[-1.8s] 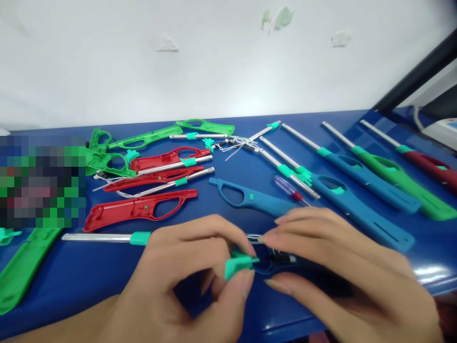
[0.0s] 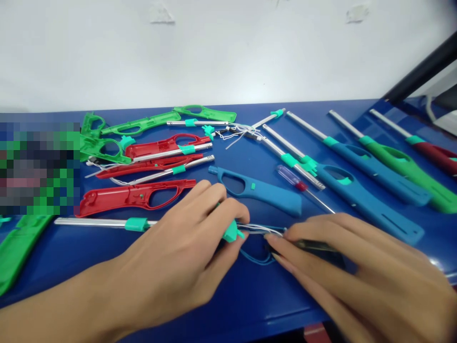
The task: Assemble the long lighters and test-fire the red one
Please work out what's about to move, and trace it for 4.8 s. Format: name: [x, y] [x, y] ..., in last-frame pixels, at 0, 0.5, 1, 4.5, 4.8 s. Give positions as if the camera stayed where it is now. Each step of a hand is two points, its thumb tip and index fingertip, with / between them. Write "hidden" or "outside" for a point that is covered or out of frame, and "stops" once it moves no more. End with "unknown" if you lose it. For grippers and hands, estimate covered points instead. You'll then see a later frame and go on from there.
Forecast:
teal plastic trigger: [231, 232] [236, 232] [237, 238] [264, 244] [268, 245]
left hand: [231, 221]/[246, 231] [233, 218]/[243, 233] [233, 219]/[241, 238] [238, 249]/[253, 245] [258, 244]/[252, 261]
right hand: [320, 267]/[271, 251] [310, 263]/[269, 251] [307, 265]/[268, 252] unknown

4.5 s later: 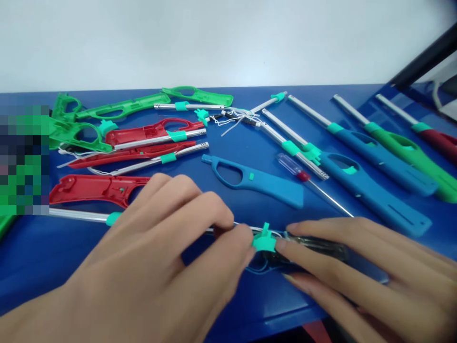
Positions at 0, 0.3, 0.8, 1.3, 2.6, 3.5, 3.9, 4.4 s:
teal plastic trigger: [264, 241] [267, 241] [262, 250] [264, 254] [269, 259] [280, 267] [270, 268] [271, 270]
blue lighter shell half with fuel tank: hidden [300, 248] [300, 248] [302, 249] [298, 257] [307, 269] stops
metal nozzle tube with teal collar: [89, 217] [89, 217] [89, 217] [89, 217] [89, 217] [58, 268] [40, 271] [34, 274]
left hand: [235, 247]/[251, 241] [257, 241]/[251, 258] [241, 235]/[254, 253] [220, 248]/[255, 254] [248, 233]/[248, 263] [253, 239]/[256, 259] [257, 267]/[243, 259] [261, 270]/[246, 253]

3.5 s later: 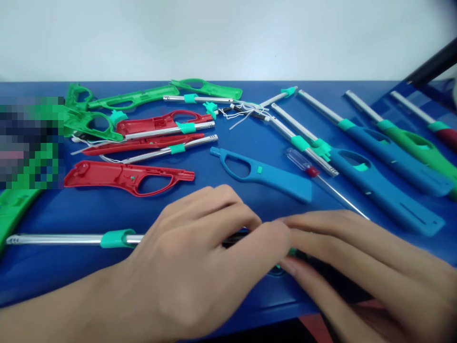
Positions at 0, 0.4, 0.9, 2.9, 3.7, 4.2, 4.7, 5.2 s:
teal plastic trigger: [287, 256] [277, 258] [277, 260] [270, 245] [278, 253] [285, 254] [286, 255] hidden
blue lighter shell half with fuel tank: [314, 259] [311, 262] [312, 263] [305, 268] [310, 269] [316, 266] [315, 267] [313, 264]
metal nozzle tube with teal collar: [79, 240] [61, 242] [55, 246] [74, 243] [76, 245] [82, 244] [77, 245] [78, 246]
left hand: [263, 227]/[263, 248] [265, 255]/[249, 248] [268, 259]/[252, 243] [245, 246]/[243, 269] [237, 254]/[243, 275] [240, 254]/[245, 270] [240, 256]/[249, 270] [244, 254]/[249, 265]
right hand: [299, 258]/[272, 244] [284, 279]/[267, 250] [300, 256]/[276, 247] unknown

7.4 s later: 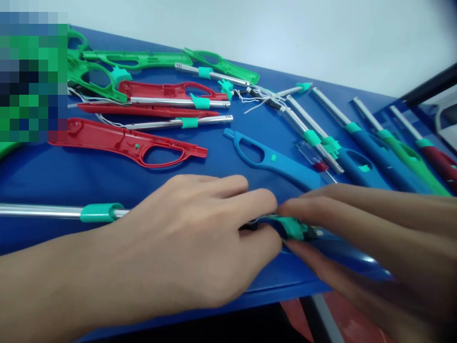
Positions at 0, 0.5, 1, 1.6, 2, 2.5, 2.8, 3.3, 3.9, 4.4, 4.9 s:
blue lighter shell half with fuel tank: [318, 235] [320, 236] [322, 234] [324, 235] [325, 234] [320, 233] [317, 233] [305, 231] [310, 239] [301, 234] [299, 233]
metal nozzle tube with teal collar: [61, 212] [65, 213] [62, 214] [80, 214] [66, 219] hidden [30, 215] [41, 212] [41, 213] [50, 221] [105, 230]
left hand: [268, 223]/[254, 240] [269, 223]/[256, 238] [264, 223]/[255, 237] [272, 240]/[284, 235] [268, 240]/[282, 237] [243, 220]/[258, 192] [233, 215]/[246, 203] [211, 223]/[230, 229] [221, 217]/[223, 235] [89, 225]/[131, 184] [99, 238]/[145, 224]

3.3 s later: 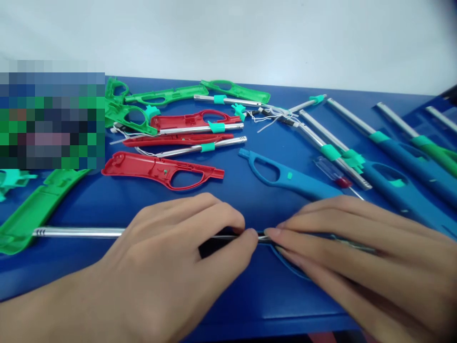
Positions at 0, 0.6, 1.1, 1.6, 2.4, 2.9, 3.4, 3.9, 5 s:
blue lighter shell half with fuel tank: [328, 255] [335, 264] [325, 257] [323, 255] [320, 257] [324, 258] stops
metal nozzle tube with teal collar: [104, 232] [103, 233] [109, 241] [144, 247] [202, 243] [206, 241] [207, 241] [205, 242] [214, 243]
left hand: [231, 243]/[249, 248] [241, 239]/[242, 254] [134, 242]/[164, 208] [140, 254]/[174, 242] [187, 244]/[221, 231] [185, 248]/[223, 229] [171, 245]/[225, 228] [178, 245]/[226, 232] [268, 298]/[274, 257]
right hand: [312, 252]/[265, 244] [280, 289]/[264, 253] [295, 263]/[261, 249] [290, 261]/[260, 249] [301, 264]/[260, 251] [300, 271]/[259, 250] [300, 268]/[260, 249] [300, 267]/[259, 251] [298, 266]/[260, 238]

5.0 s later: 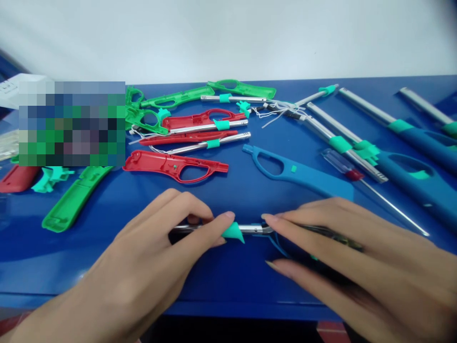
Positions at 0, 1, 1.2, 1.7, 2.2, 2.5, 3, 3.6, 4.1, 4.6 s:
blue lighter shell half with fuel tank: [328, 250] [321, 249] [319, 247] [320, 248] [329, 257] [333, 256] [336, 257] [335, 261] [337, 255] [338, 253]
metal nozzle tube with teal collar: [218, 229] [219, 227] [220, 228] [220, 229] [230, 230] [228, 229] [226, 229] [226, 228] [220, 227] [217, 224]
left hand: [266, 278]/[275, 244] [190, 228]/[235, 224] [188, 229]/[233, 225] [184, 231]/[238, 227] [199, 231]/[239, 237] [188, 229]/[239, 230] [198, 234]/[242, 230] [224, 227]/[230, 236] [206, 213]/[245, 222] [222, 202]/[237, 224]
right hand: [301, 256]/[262, 227] [315, 239]/[271, 237] [306, 256]/[270, 240] [314, 235]/[266, 240] [296, 239]/[257, 209] [295, 238]/[267, 223] [317, 251]/[272, 239] [324, 263]/[268, 241] [296, 229]/[274, 231] [289, 220]/[269, 231]

